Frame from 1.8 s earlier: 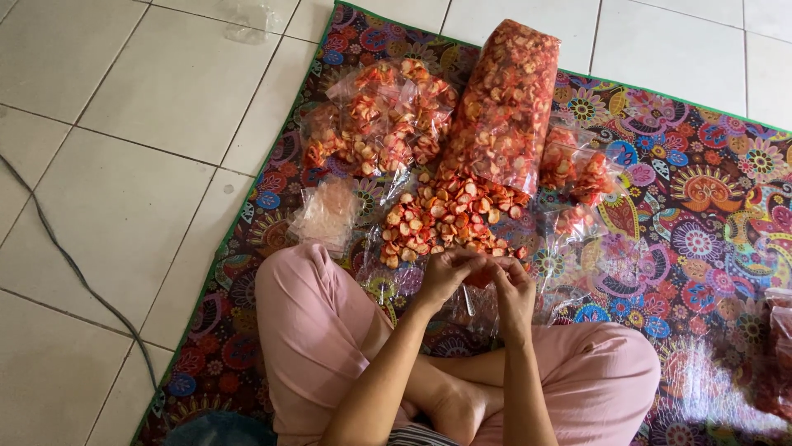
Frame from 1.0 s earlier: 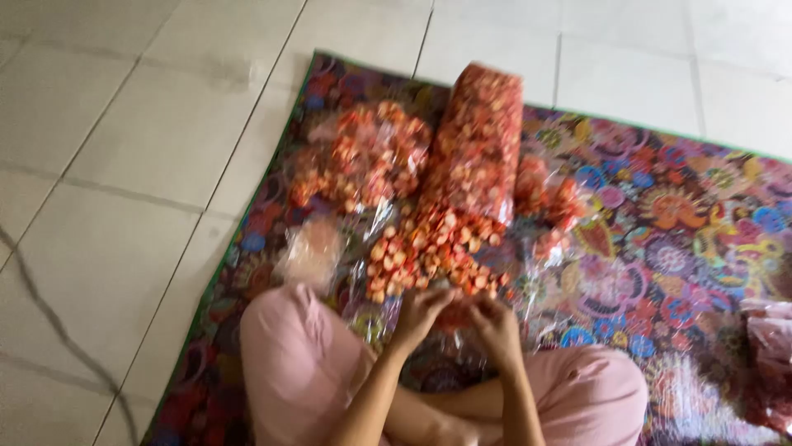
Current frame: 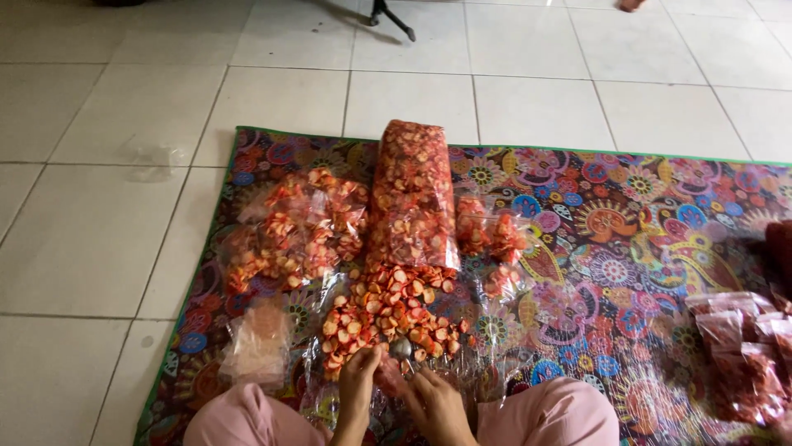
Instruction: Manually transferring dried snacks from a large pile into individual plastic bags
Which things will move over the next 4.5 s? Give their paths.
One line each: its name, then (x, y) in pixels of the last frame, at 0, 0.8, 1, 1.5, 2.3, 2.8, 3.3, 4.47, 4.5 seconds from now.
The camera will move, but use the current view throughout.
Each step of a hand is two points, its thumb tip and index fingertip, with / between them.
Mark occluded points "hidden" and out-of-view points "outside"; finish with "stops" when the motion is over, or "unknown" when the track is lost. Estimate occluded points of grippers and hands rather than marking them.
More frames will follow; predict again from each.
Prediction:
small clear plastic snack bag: (394, 378) (560, 273) (537, 262) (532, 266) stops
small clear plastic snack bag: (260, 343) (260, 343) (260, 343) (260, 343) (269, 342) (274, 347) (266, 349) (232, 340) (230, 336)
left hand: (375, 348)/(386, 355) (344, 354)/(361, 347) (352, 358)/(361, 348) (221, 348)/(228, 335) (261, 364)/(244, 347) (264, 356)/(254, 355) (246, 342)/(248, 341) (236, 341)/(227, 346) (238, 344)/(232, 349)
right hand: (399, 395)/(413, 389) (552, 268)/(576, 273) (545, 267)/(544, 272) (542, 277)/(549, 272) (401, 431)/(393, 425) stops

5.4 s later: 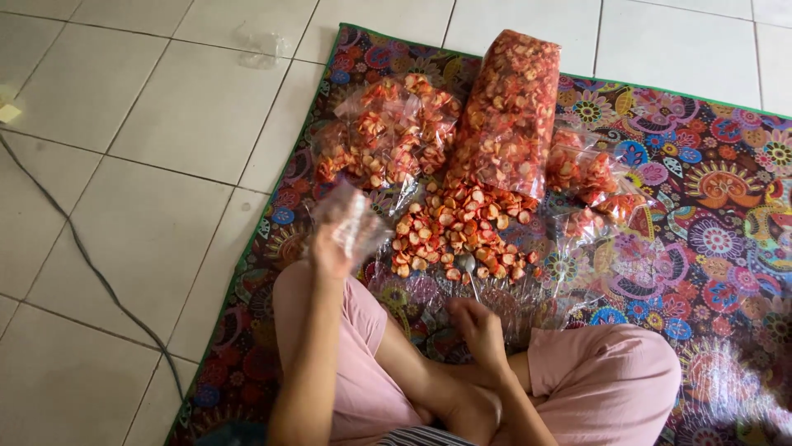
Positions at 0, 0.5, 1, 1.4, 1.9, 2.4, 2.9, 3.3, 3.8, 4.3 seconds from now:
small clear plastic snack bag: (351, 223) (460, 250) (476, 256) (462, 266) (466, 273) (476, 277) (485, 244) (480, 256) (466, 260) (404, 260)
left hand: (342, 219)/(350, 193) (446, 250)/(436, 248) (468, 274)/(469, 267) (477, 281)/(470, 275) (479, 284)/(472, 280) (474, 280)/(480, 267) (472, 245)/(487, 234) (483, 245)/(468, 219) (489, 257)/(474, 238) (411, 239)/(416, 246)
right hand: (455, 305)/(449, 306) (485, 286)/(478, 295) (475, 289)/(475, 272) (469, 294)/(473, 269) (476, 292)/(484, 266) (485, 289)/(482, 279) (496, 278)/(512, 251) (485, 282)/(493, 266) (473, 291)/(473, 271) (473, 307)/(486, 301)

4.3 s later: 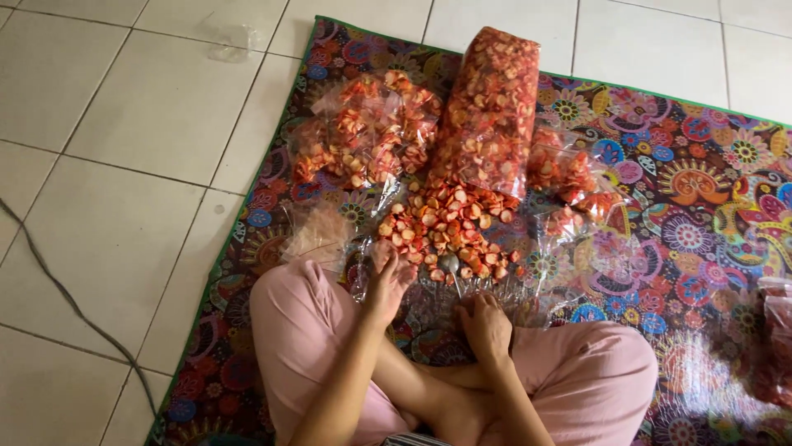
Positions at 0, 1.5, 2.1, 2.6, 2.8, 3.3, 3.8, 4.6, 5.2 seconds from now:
small clear plastic snack bag: (389, 266) (380, 262) (371, 269) (332, 249) (335, 251) stops
metal spoon: (454, 275) (458, 233) (424, 240) (408, 284) (403, 282) (431, 287) (418, 267) (411, 270) (393, 258)
left hand: (396, 245)/(401, 252) (379, 253)/(384, 252) (358, 251)/(352, 240) (314, 239)/(316, 233) (318, 238)/(319, 231) (324, 237)/(325, 231) stops
right hand: (459, 311)/(472, 304) (482, 255)/(476, 256) (429, 277)/(430, 276) (423, 308)/(420, 300) (419, 307)/(417, 297) (444, 312)/(438, 306) (431, 293)/(433, 287) (415, 295)/(420, 285) (403, 289)/(405, 276)

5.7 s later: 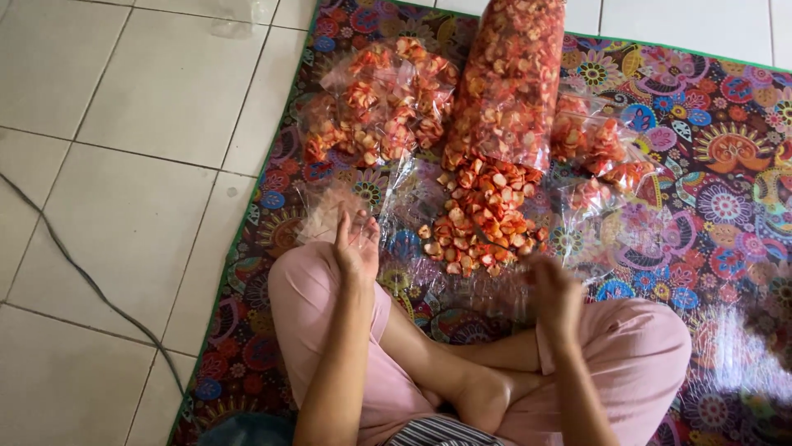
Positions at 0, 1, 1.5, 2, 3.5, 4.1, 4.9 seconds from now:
small clear plastic snack bag: (359, 232) (435, 242) (447, 237) (450, 236) (455, 221) (461, 228) (431, 234)
metal spoon: (507, 264) (527, 248) (503, 276) (478, 279) (532, 227) (488, 233) (511, 247)
left hand: (343, 211)/(347, 207) (424, 219)/(430, 219) (430, 210)/(443, 220) (441, 211)/(449, 222) (430, 195)/(447, 211) (435, 205)/(460, 217) (405, 209)/(425, 224)
right hand: (529, 261)/(526, 256) (553, 254)/(545, 246) (538, 284)/(530, 281) (514, 287)/(496, 282) (580, 237)/(578, 227) (525, 244)/(510, 236) (544, 250)/(543, 243)

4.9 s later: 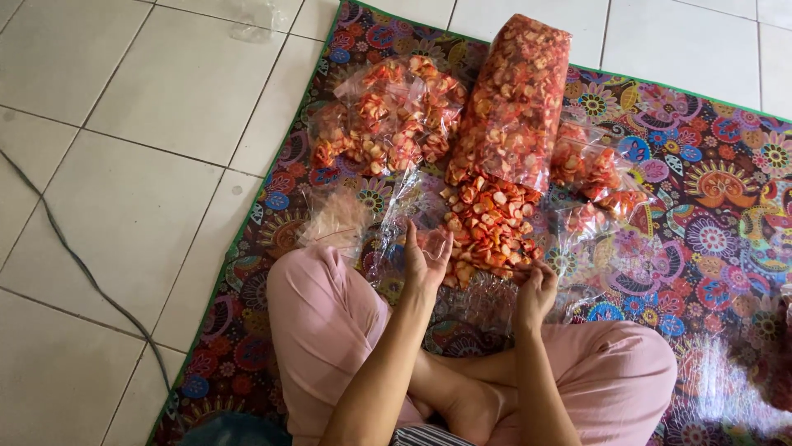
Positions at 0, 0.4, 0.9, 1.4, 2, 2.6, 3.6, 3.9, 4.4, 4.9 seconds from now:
small clear plastic snack bag: (431, 245) (435, 243) (448, 245) (455, 245) (432, 240) (429, 242) (454, 248) (461, 249) (447, 242) (421, 243)
metal spoon: (507, 264) (506, 258) (518, 256) (475, 251) (495, 281) (487, 263) (470, 252) (476, 252) (493, 282) (486, 266)
left hand: (408, 219)/(425, 236) (411, 218)/(428, 236) (421, 218)/(443, 235) (430, 220)/(451, 231) (412, 215)/(425, 230) (404, 220)/(421, 237) (434, 224)/(452, 231) (444, 221)/(466, 232) (436, 225)/(439, 228) (406, 221)/(419, 230)
right hand: (539, 269)/(538, 262) (541, 267)/(541, 259) (566, 257)/(564, 245) (508, 262)/(497, 256) (527, 284)/(522, 273) (515, 271)/(516, 264) (498, 263)/(484, 254) (505, 272)/(493, 260) (543, 284)/(537, 276) (505, 276)/(504, 272)

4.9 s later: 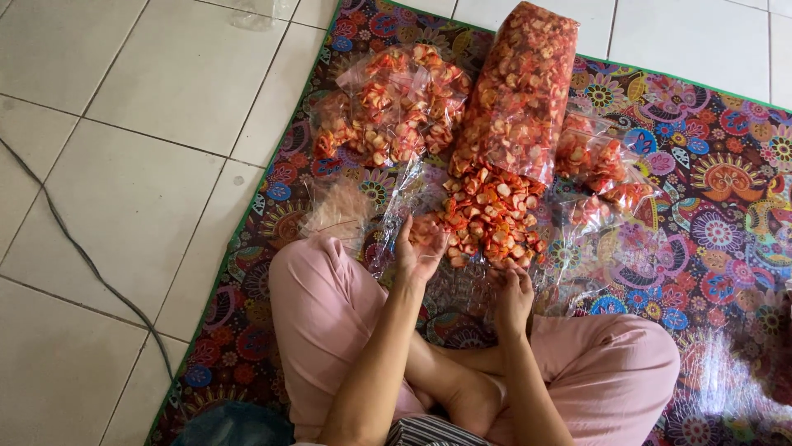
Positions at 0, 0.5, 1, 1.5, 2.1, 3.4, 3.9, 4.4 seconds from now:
small clear plastic snack bag: (426, 235) (428, 238) (436, 242) (449, 235) (435, 232) (426, 235) (404, 235) (420, 240)
metal spoon: (491, 259) (486, 256) (501, 258) (467, 248) (495, 266) (516, 264) (489, 259) (500, 265)
left hand: (410, 213)/(423, 222) (413, 212)/(424, 226) (415, 217)/(426, 232) (423, 217)/(442, 222) (411, 210)/(430, 217) (396, 217)/(421, 223) (377, 220)/(401, 225) (390, 222)/(416, 228)
right hand: (511, 269)/(510, 265) (514, 266)/(512, 258) (551, 259)/(546, 250) (488, 268)/(475, 256) (541, 276)/(538, 267) (552, 269)/(551, 260) (514, 270)/(513, 262) (526, 279)/(527, 270)

